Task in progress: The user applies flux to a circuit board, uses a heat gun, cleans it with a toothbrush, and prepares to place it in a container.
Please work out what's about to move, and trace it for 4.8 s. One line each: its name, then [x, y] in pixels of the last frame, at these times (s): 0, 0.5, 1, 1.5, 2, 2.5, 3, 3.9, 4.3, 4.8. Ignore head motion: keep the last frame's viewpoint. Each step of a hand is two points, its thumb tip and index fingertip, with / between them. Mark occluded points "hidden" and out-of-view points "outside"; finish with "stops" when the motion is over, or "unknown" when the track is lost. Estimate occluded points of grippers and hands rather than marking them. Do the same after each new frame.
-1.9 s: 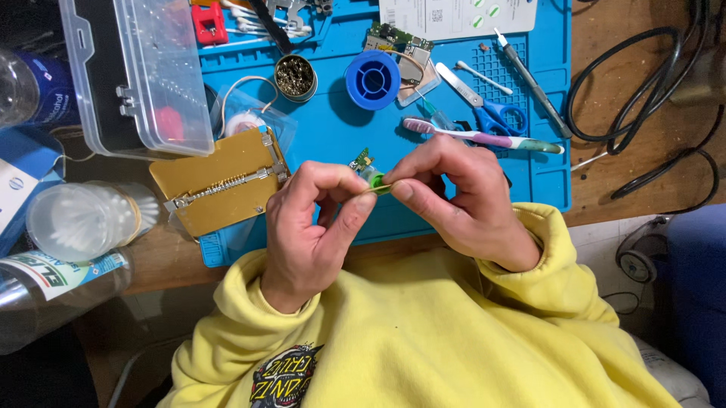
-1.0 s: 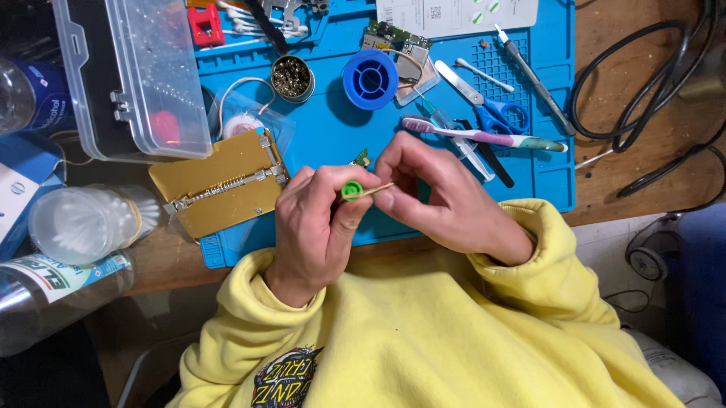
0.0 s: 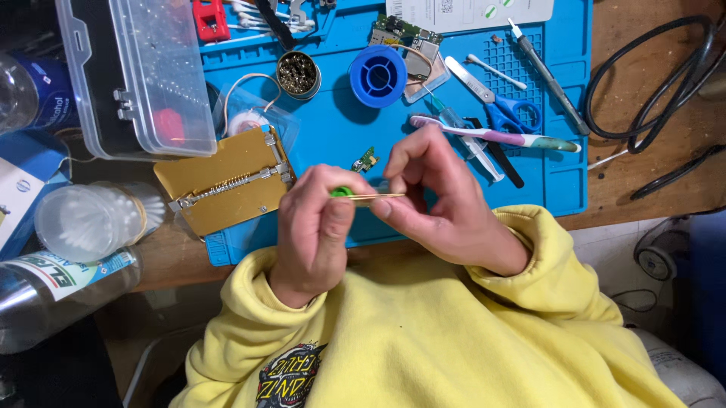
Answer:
flux syringe with green cap: [349, 193] [348, 189] [345, 185] [333, 179] [318, 185] [355, 184] [360, 182] [361, 182] [358, 188] [366, 190]
tan rubber band: [372, 197] [357, 205] [352, 206] [345, 188] [284, 196] [334, 211] [360, 222] [371, 195] [366, 188] [340, 205]
left hand: [336, 200]/[366, 197] [300, 209]/[334, 194] [296, 219]/[325, 190] [266, 195]/[315, 174] [239, 192]/[285, 183] [313, 227]/[334, 196] [356, 236]/[366, 197] [284, 179]/[331, 181] [282, 177]/[326, 184] [303, 191]/[342, 187]
right hand: [375, 201]/[389, 174] [373, 207]/[401, 210] [383, 200]/[413, 183] [409, 176]/[419, 158] [396, 200]/[443, 175] [342, 221]/[361, 195] [363, 217]/[369, 210] [415, 202]/[446, 187] [420, 199]/[453, 175] [369, 227]/[380, 167]

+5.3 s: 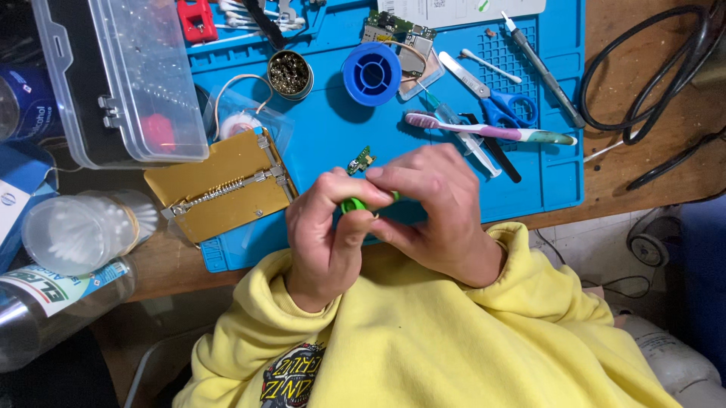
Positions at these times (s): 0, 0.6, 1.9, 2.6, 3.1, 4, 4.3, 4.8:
flux syringe with green cap: [361, 203] [386, 203] [392, 217] [413, 192] [431, 216] [487, 178] [445, 223] [430, 247]
tan rubber band: [350, 215] [365, 221] [389, 216] [387, 211] [400, 225] [421, 250] [393, 259] [377, 253]
left hand: [360, 219]/[378, 202] [363, 229]/[337, 181] [372, 227]/[372, 240] [376, 216]/[358, 208] [392, 221]/[383, 215] [400, 263]/[406, 263] [386, 242]/[398, 242] [356, 235]/[340, 188]
right hand: [366, 231]/[374, 177] [390, 216]/[382, 194] [408, 224]/[397, 203] [418, 207]/[394, 195] [371, 233]/[375, 205] [471, 190]/[455, 217] [410, 267]/[419, 251] [390, 281]/[418, 268]

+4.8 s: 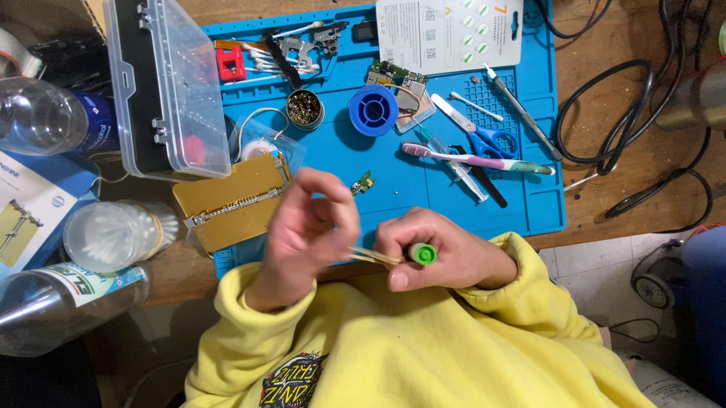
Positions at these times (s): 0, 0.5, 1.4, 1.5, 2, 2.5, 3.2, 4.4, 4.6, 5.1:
flux syringe with green cap: [421, 253] [451, 196] [444, 198] [442, 197] [421, 209] [395, 213] hidden hidden hidden hidden
tan rubber band: [373, 256] [422, 175] [412, 158] [410, 158] [394, 182] [381, 186] [366, 192] [425, 239] [397, 280] [404, 258]
round tin of brass wool: [304, 109] [304, 109] [322, 146] [324, 144] [319, 134] stops
gold tin lid with blue label: hidden hidden [400, 191] [399, 192] [388, 213] [384, 201] [357, 219] [375, 217] stops
left hand: [356, 238]/[344, 198] [330, 139]/[298, 78] [338, 165]/[311, 130] [336, 163]/[314, 130] [385, 209]/[390, 186] [383, 206]/[392, 187] [353, 222]/[359, 211] [367, 286]/[365, 215] [397, 285]/[410, 257] [300, 302]/[310, 297]
right hand: [384, 281]/[410, 273] [430, 188]/[422, 208] [394, 220]/[389, 159] [400, 218]/[386, 161] [396, 238]/[382, 211] [369, 220]/[378, 213] [358, 230]/[338, 202] [448, 262]/[404, 253] [434, 305]/[371, 288] [527, 236]/[504, 238]

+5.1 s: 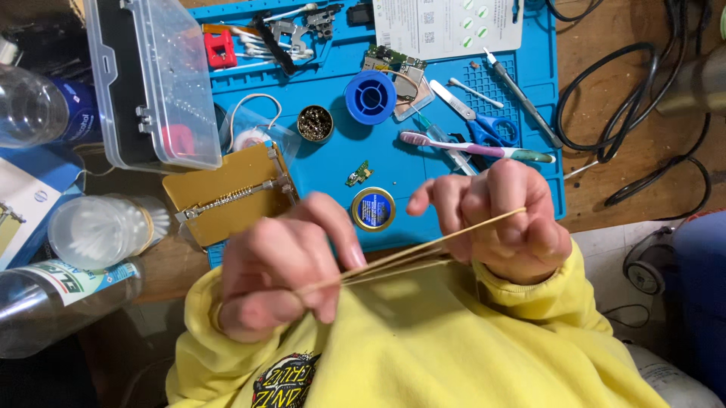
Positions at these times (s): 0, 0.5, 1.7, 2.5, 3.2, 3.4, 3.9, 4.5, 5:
flux syringe with green cap: hidden hidden [358, 197] hidden hidden [384, 210] [362, 202] [289, 90] [319, 90]
tan rubber band: [408, 253] [370, 214] hidden hidden hidden hidden hidden hidden hidden
gold tin lid with blue label: [372, 210] [372, 210] [361, 210] [367, 206] [379, 201] [417, 197] [433, 196] [445, 194] [462, 183]
left hand: [300, 302]/[311, 296] [367, 241]/[348, 242] [386, 219]/[365, 173] [389, 216]/[368, 193] [393, 215]/[377, 196] [392, 213]/[387, 190] [348, 220]/[360, 185] [298, 83]/[272, 91] [324, 101]/[296, 86]
right hand: [536, 228]/[509, 230] [401, 178]/[395, 181] [371, 233]/[364, 201] [369, 239]/[365, 204] [386, 225]/[384, 197] [420, 199]/[422, 184] [439, 190]/[443, 183] [443, 193]/[451, 183] [468, 194]/[478, 183]

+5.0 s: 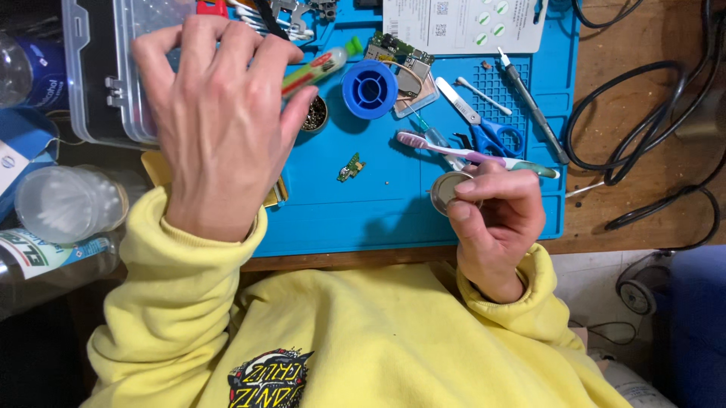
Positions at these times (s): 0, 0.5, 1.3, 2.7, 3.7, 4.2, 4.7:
round tin of brass wool: [313, 113] [313, 113] [331, 182] [321, 169] [339, 171] [336, 171] [327, 142]
gold tin lid with blue label: [451, 193] [429, 186] [425, 176] hidden hidden hidden [424, 175]
small green circuit board: [351, 168] [351, 168] [351, 168] [366, 161] [352, 184] [391, 162] [437, 164]
left hand: [316, 84]/[284, 65] [345, 172]/[312, 157] [322, 193]/[323, 128] [315, 180]/[295, 128] [338, 183]/[339, 178] [337, 182]/[330, 156] [327, 160]/[311, 134]
right hand: [458, 204]/[471, 193] [409, 214]/[436, 194] [406, 187]/[424, 180] [376, 155]/[389, 166] [350, 203]/[371, 166] [389, 182]/[408, 154] [443, 174]/[454, 154]

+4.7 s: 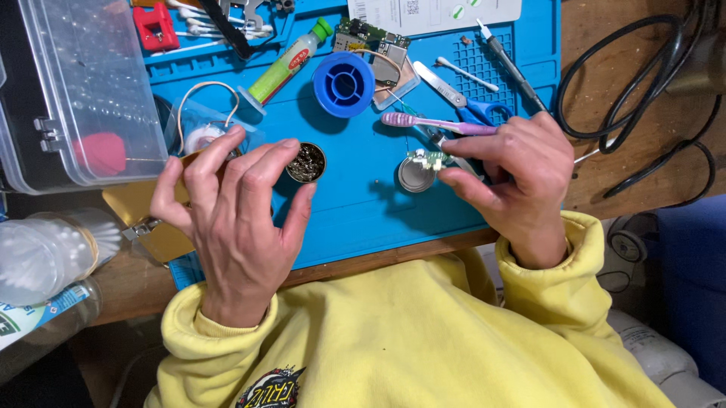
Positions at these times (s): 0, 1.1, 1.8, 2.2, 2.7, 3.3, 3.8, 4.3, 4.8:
round tin of brass wool: [305, 163] [305, 163] [305, 163] [306, 150] [305, 142] stops
small green circuit board: [429, 160] [404, 223] [356, 188] [359, 188] [361, 202] [371, 235] [355, 241] [352, 232] [346, 226]
left hand: [311, 174]/[289, 148] [394, 231]/[389, 211] [346, 178]/[337, 187] [349, 180]/[336, 187] [357, 196]/[339, 196] [367, 228]/[356, 212] [352, 228]/[348, 216] [349, 219]/[345, 207] [340, 220]/[338, 204]
right hand: [439, 172]/[446, 146] [422, 245]/[422, 200] [482, 189]/[500, 181] [461, 165]/[477, 161] [453, 170]/[484, 176] [408, 198]/[437, 210] [367, 245]/[370, 207] [368, 233]/[370, 202] [367, 222]/[366, 190]

